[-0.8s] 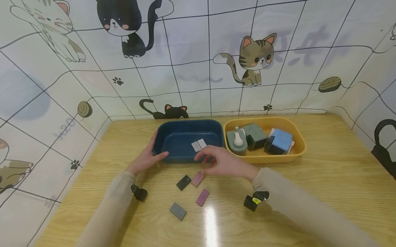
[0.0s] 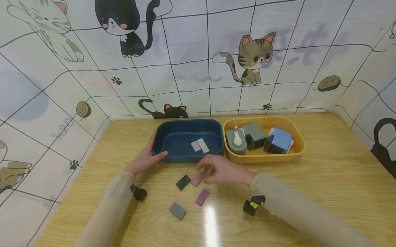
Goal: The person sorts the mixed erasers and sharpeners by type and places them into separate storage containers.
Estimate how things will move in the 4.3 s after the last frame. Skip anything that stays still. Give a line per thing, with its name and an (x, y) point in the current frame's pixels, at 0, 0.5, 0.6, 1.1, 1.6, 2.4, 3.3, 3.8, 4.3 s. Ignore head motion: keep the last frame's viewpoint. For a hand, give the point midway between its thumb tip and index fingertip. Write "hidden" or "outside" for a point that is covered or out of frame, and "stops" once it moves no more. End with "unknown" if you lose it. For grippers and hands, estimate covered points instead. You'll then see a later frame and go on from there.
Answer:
right hand: (203, 176) (204, 178) (203, 179) (200, 179) (199, 182) (199, 183) (197, 182) (196, 181) (196, 179)

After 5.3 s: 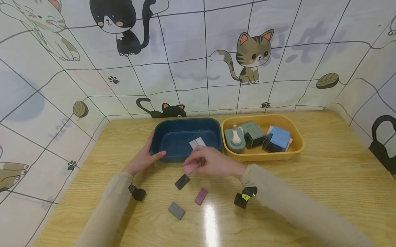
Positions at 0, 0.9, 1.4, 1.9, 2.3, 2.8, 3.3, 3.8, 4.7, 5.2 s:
light pink eraser: (191, 167) (188, 157) (187, 153) (189, 149) (188, 147) (187, 145) (187, 145) (189, 152) stops
right hand: (192, 170) (189, 158) (188, 154) (189, 149) (189, 147) (187, 146) (188, 147) (188, 148) (192, 149) (192, 154)

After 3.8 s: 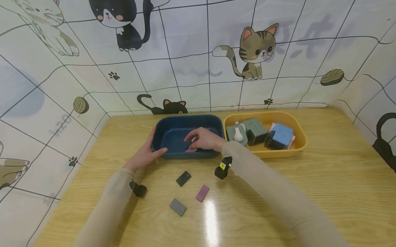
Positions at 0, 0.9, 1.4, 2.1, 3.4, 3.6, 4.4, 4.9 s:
right hand: (190, 145) (193, 146) (194, 152) (195, 161) (200, 188) (202, 189) (204, 198) (204, 197)

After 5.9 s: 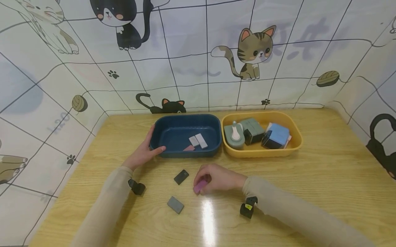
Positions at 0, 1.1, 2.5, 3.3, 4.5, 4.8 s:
magenta eraser: (200, 186) (199, 173) (195, 161) (193, 152) (192, 141) (192, 138)
right hand: (200, 190) (199, 177) (194, 165) (192, 155) (193, 143) (193, 140)

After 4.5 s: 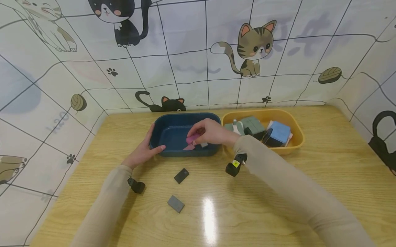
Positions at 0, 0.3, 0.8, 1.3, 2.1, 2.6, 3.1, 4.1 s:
magenta eraser: (192, 139) (192, 135) (193, 135) (192, 134) (180, 139) (178, 147) stops
right hand: (193, 141) (193, 137) (194, 136) (194, 136) (182, 140) (177, 140) (179, 140) (177, 152)

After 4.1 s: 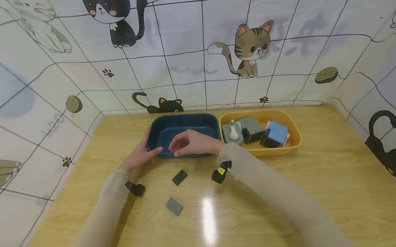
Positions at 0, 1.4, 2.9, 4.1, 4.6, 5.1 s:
black eraser: (179, 178) (179, 178) (178, 178) (176, 173) (179, 166) (184, 155)
right hand: (175, 153) (178, 180) (176, 182) (174, 178) (177, 170) (182, 159)

